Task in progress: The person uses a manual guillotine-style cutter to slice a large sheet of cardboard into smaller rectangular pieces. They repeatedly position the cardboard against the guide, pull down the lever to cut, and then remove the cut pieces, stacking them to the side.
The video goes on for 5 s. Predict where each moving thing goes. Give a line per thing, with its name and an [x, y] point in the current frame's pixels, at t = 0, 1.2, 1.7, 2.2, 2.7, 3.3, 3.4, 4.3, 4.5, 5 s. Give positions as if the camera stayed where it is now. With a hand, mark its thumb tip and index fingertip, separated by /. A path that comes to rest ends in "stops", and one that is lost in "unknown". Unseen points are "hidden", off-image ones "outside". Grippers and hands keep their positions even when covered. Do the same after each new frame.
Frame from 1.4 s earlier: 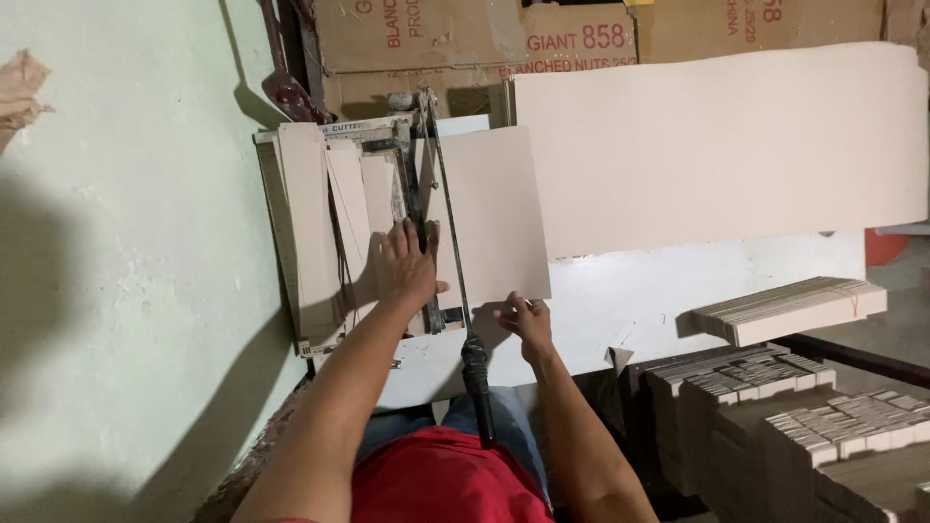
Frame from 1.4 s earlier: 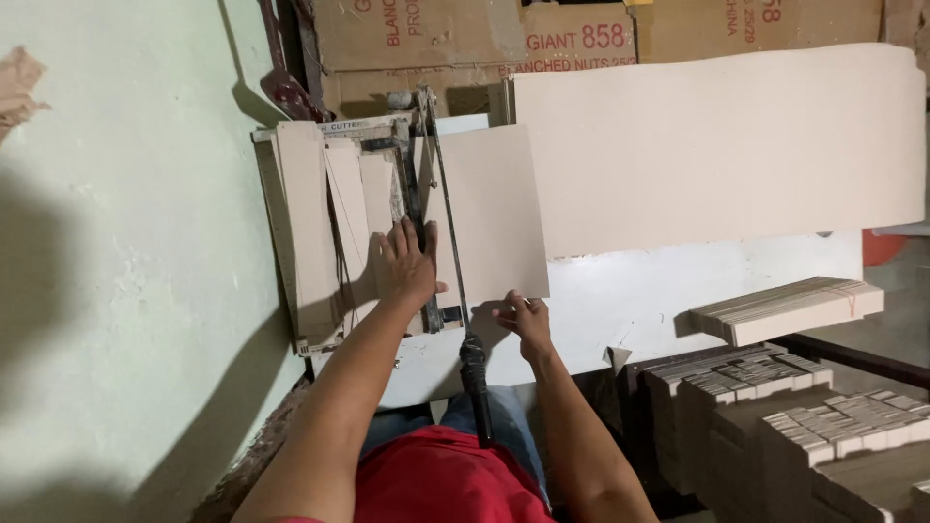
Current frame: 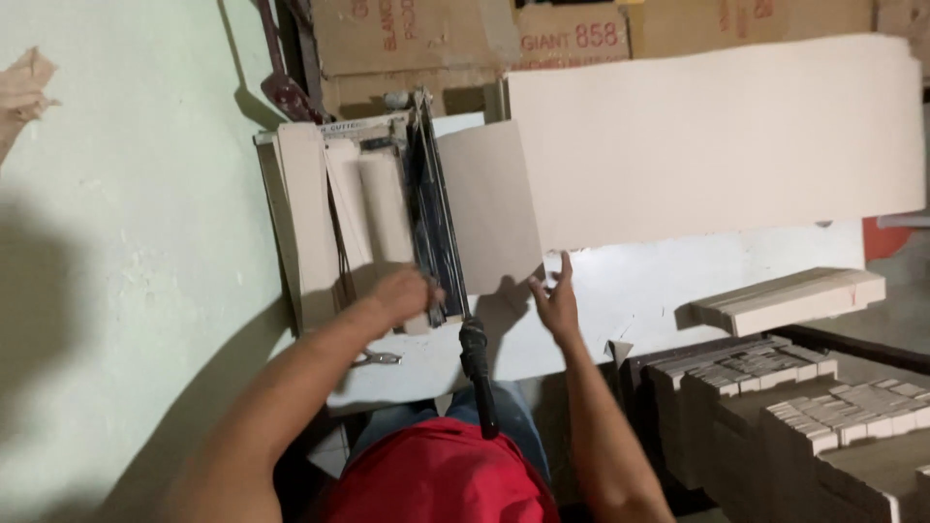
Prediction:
cutter lever with black handle: [471, 331] [471, 331] [471, 331] [463, 329] [468, 341] [462, 349] stops
short cardboard sheet: [488, 208] [461, 201] [460, 206] [469, 202] [469, 202] [469, 196] [467, 195] [458, 228] [453, 223] [462, 224]
cardboard strip: [387, 218] [367, 219] [367, 219] [367, 219] [367, 219] hidden hidden hidden hidden hidden
cardboard strip: hidden hidden hidden [424, 199] [423, 196] [374, 219] stops
left hand: [429, 301]/[419, 307] [439, 259]/[427, 209] [445, 268]/[423, 210] [432, 276]/[424, 214] [437, 272]/[431, 221] [407, 289]/[399, 290] [390, 286]/[392, 278] [414, 276]/[418, 240] [437, 281]/[421, 233] [431, 286]/[422, 221]
right hand: [536, 283]/[563, 254] [515, 279]/[523, 249] [484, 293]/[507, 268] [458, 358]/[475, 329] [451, 355]/[473, 326] [447, 285]/[440, 269] [467, 269]/[473, 259] [479, 282]/[491, 267] [479, 279]/[490, 262] [446, 373]/[462, 330]

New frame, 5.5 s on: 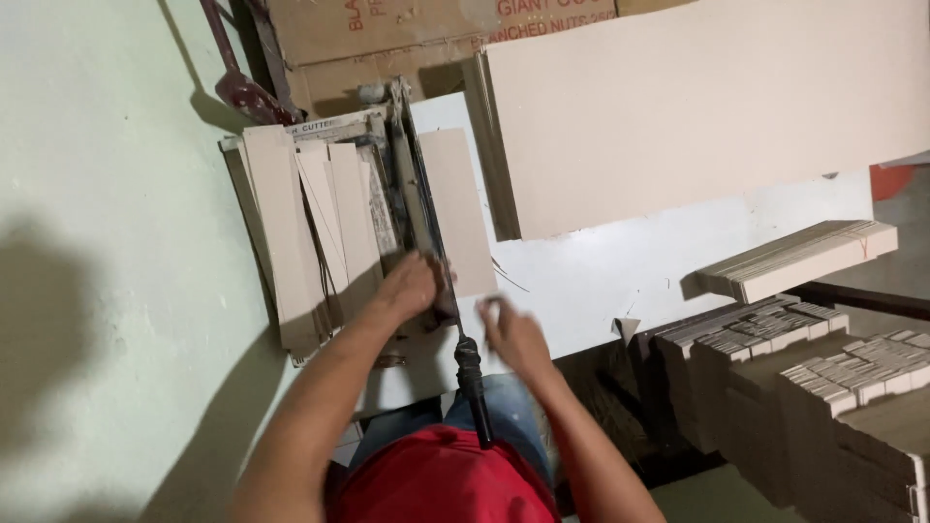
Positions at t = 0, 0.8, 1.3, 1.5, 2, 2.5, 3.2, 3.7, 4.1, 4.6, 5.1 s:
short cardboard sheet: [456, 212] [469, 232] [432, 211] [437, 210] [452, 210] [450, 203] [425, 221] [419, 215] [421, 216] [418, 219] [413, 234]
cardboard strip: [414, 211] [352, 222] [351, 221] [351, 221] [351, 221] [351, 221] hidden hidden hidden hidden hidden
cardboard strip: hidden hidden hidden hidden [415, 206] [401, 245] [352, 227] stops
left hand: [418, 252]/[427, 245] [405, 276]/[400, 266] [430, 283]/[414, 222] [427, 284]/[410, 246] [435, 279]/[429, 230] [416, 337]/[409, 340] [385, 316]/[389, 306] [433, 280]/[413, 226] [422, 285]/[410, 236] [429, 285]/[414, 221] [454, 302]/[442, 311]
right hand: [474, 311]/[480, 304] [505, 274]/[502, 263] [468, 253]/[465, 240] [451, 360]/[475, 301] [457, 373]/[475, 324] [460, 270]/[480, 257] [456, 270]/[452, 248] [435, 259]/[437, 254] [459, 329]/[471, 299] [460, 375]/[474, 327] [491, 384]/[495, 341]

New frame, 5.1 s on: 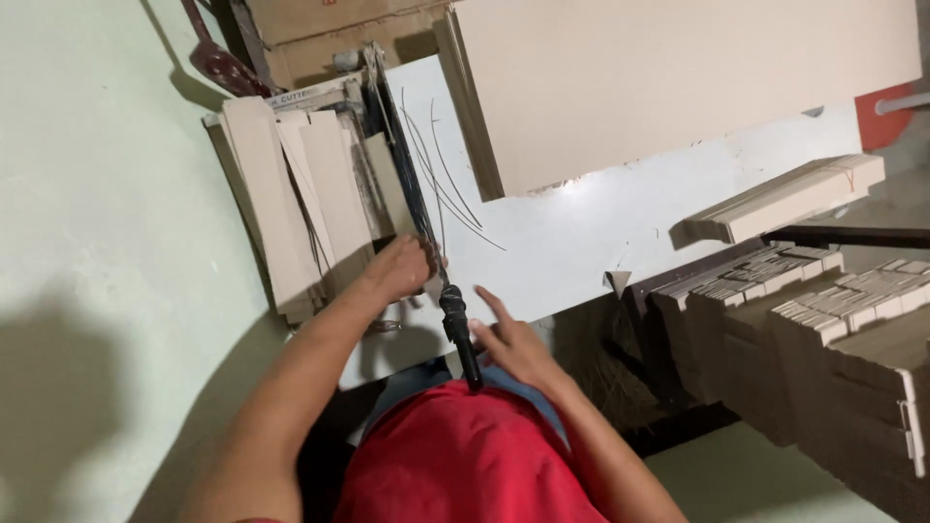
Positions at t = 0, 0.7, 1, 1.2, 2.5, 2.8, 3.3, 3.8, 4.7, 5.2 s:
short cardboard sheet: [392, 196] [329, 189] [326, 182] [328, 204] stops
long cardboard sheet: [690, 52] [690, 52] [690, 52] [690, 52] [690, 52] [690, 52] [682, 47] [684, 40] [729, 25] [685, 75]
left hand: [437, 261]/[427, 271] [371, 267]/[360, 236] [382, 239]/[369, 213] [454, 193]/[442, 161] [549, 181]/[509, 182] [522, 186]/[501, 184] [507, 192]/[495, 193] [518, 175]/[503, 174] [565, 139]/[564, 132] [441, 216]/[450, 207]
right hand: [472, 326]/[476, 289] [575, 402]/[580, 396] [572, 367]/[578, 359] [593, 306]/[593, 300] [612, 156]/[598, 168] [621, 147]/[614, 156] [626, 140]/[623, 167] [620, 143]/[627, 147] [667, 118]/[637, 146] [611, 191]/[617, 201]

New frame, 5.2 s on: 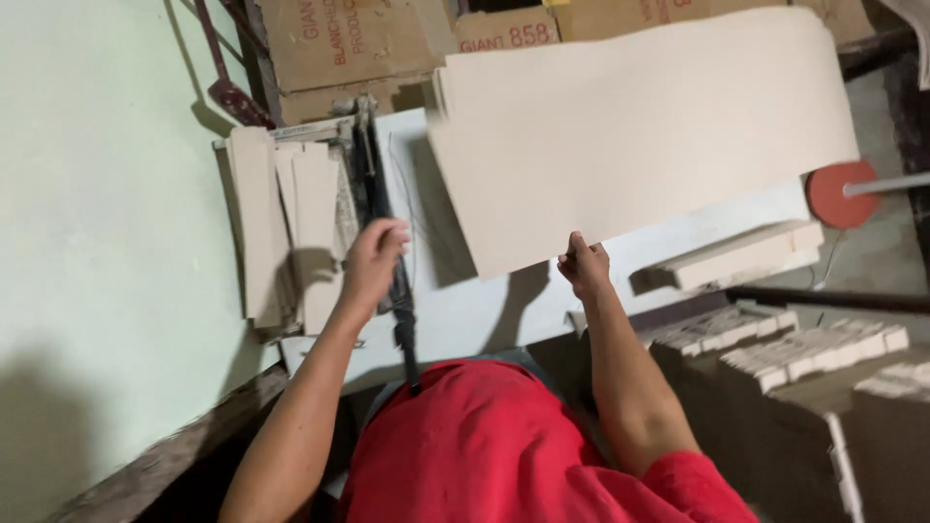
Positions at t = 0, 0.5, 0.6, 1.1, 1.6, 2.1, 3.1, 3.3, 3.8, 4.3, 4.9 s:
cutter lever with black handle: [401, 312] [401, 312] [401, 312] [401, 312] [401, 312] [404, 318] [417, 319] [417, 319] [417, 319] [413, 321] [424, 325]
long cardboard sheet: [647, 142] [605, 192] [595, 189] [569, 164] [556, 165] [556, 164] [585, 170] [570, 166] [551, 149] [554, 147] [571, 164]
cardboard strip: hidden hidden hidden hidden hidden [374, 197] [316, 230] [313, 214] [313, 214] [313, 214] hidden
cardboard strip: hidden hidden hidden hidden hidden hidden hidden hidden hidden [378, 193] [320, 232]
left hand: [401, 229]/[411, 224] [352, 346]/[352, 346] [357, 332]/[356, 331] [376, 257]/[368, 223] [380, 262]/[371, 207] [375, 257]/[372, 206] [333, 272]/[332, 266] [358, 254]/[355, 233] [381, 269]/[370, 208] [386, 269]/[377, 209] [334, 291]/[337, 296]
right hand: [572, 234]/[579, 243] [508, 278]/[515, 291] [491, 277]/[497, 290] [475, 263]/[473, 272] [449, 269]/[457, 291] [403, 347]/[411, 303] [493, 267]/[494, 275] [456, 264]/[461, 275] [390, 301]/[416, 276] [391, 342]/[414, 299] [506, 253]/[508, 267]

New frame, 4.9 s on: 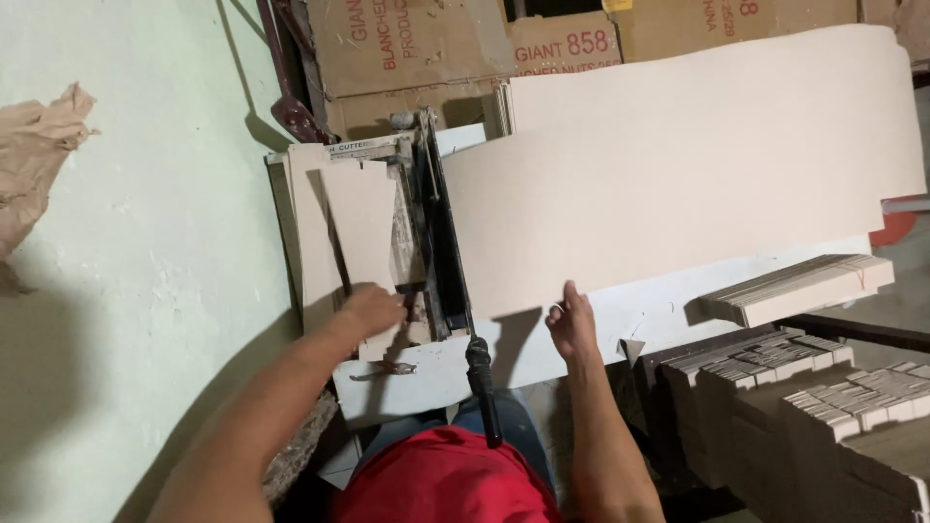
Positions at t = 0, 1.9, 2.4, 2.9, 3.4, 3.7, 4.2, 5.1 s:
long cardboard sheet: [661, 203] [647, 199] [647, 199] [635, 203] [625, 202] stops
cardboard strip: hidden [405, 245] [374, 232] [381, 231] [377, 233] [379, 230] [377, 229] [368, 235]
left hand: [385, 313]/[388, 318] [438, 318]/[428, 324] [391, 278]/[383, 249] [392, 271]/[393, 243] [378, 250]/[371, 227] [377, 256]/[380, 238] [384, 248]/[370, 229] [449, 283]/[434, 230]
right hand: [568, 282]/[569, 296] [481, 357]/[487, 336] [550, 293]/[564, 304] [545, 293]/[545, 303] [532, 290]/[528, 302] stops

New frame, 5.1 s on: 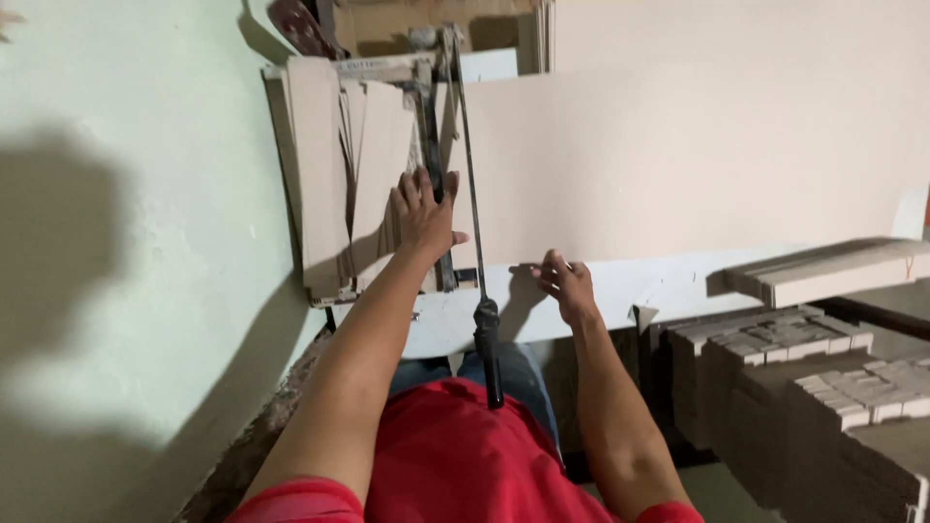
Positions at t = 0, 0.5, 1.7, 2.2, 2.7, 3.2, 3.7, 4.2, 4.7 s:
long cardboard sheet: [676, 160] [671, 159] [696, 166] [667, 178] [676, 162] [685, 162] [690, 171] [673, 166] [674, 163]
cardboard strip: hidden hidden [393, 190] [380, 180] [378, 172] [378, 172] hidden hidden hidden
cardboard strip: hidden hidden hidden hidden hidden [451, 160] [383, 192] [371, 173] [371, 173]
left hand: [464, 235]/[453, 175] [451, 239]/[446, 177] [429, 253]/[428, 257] [421, 236]/[428, 208] [456, 247]/[442, 183] [459, 245]/[455, 183] [416, 253]/[409, 253] [453, 237]/[453, 183] [454, 247]/[445, 172]
right hand: [551, 249]/[548, 262] [459, 338]/[489, 290] [575, 251]/[584, 263] [545, 258]/[542, 265] [487, 295]/[500, 271] [468, 330]/[495, 290] [592, 246]/[594, 260] [551, 251]/[547, 255] [446, 341]/[488, 284]

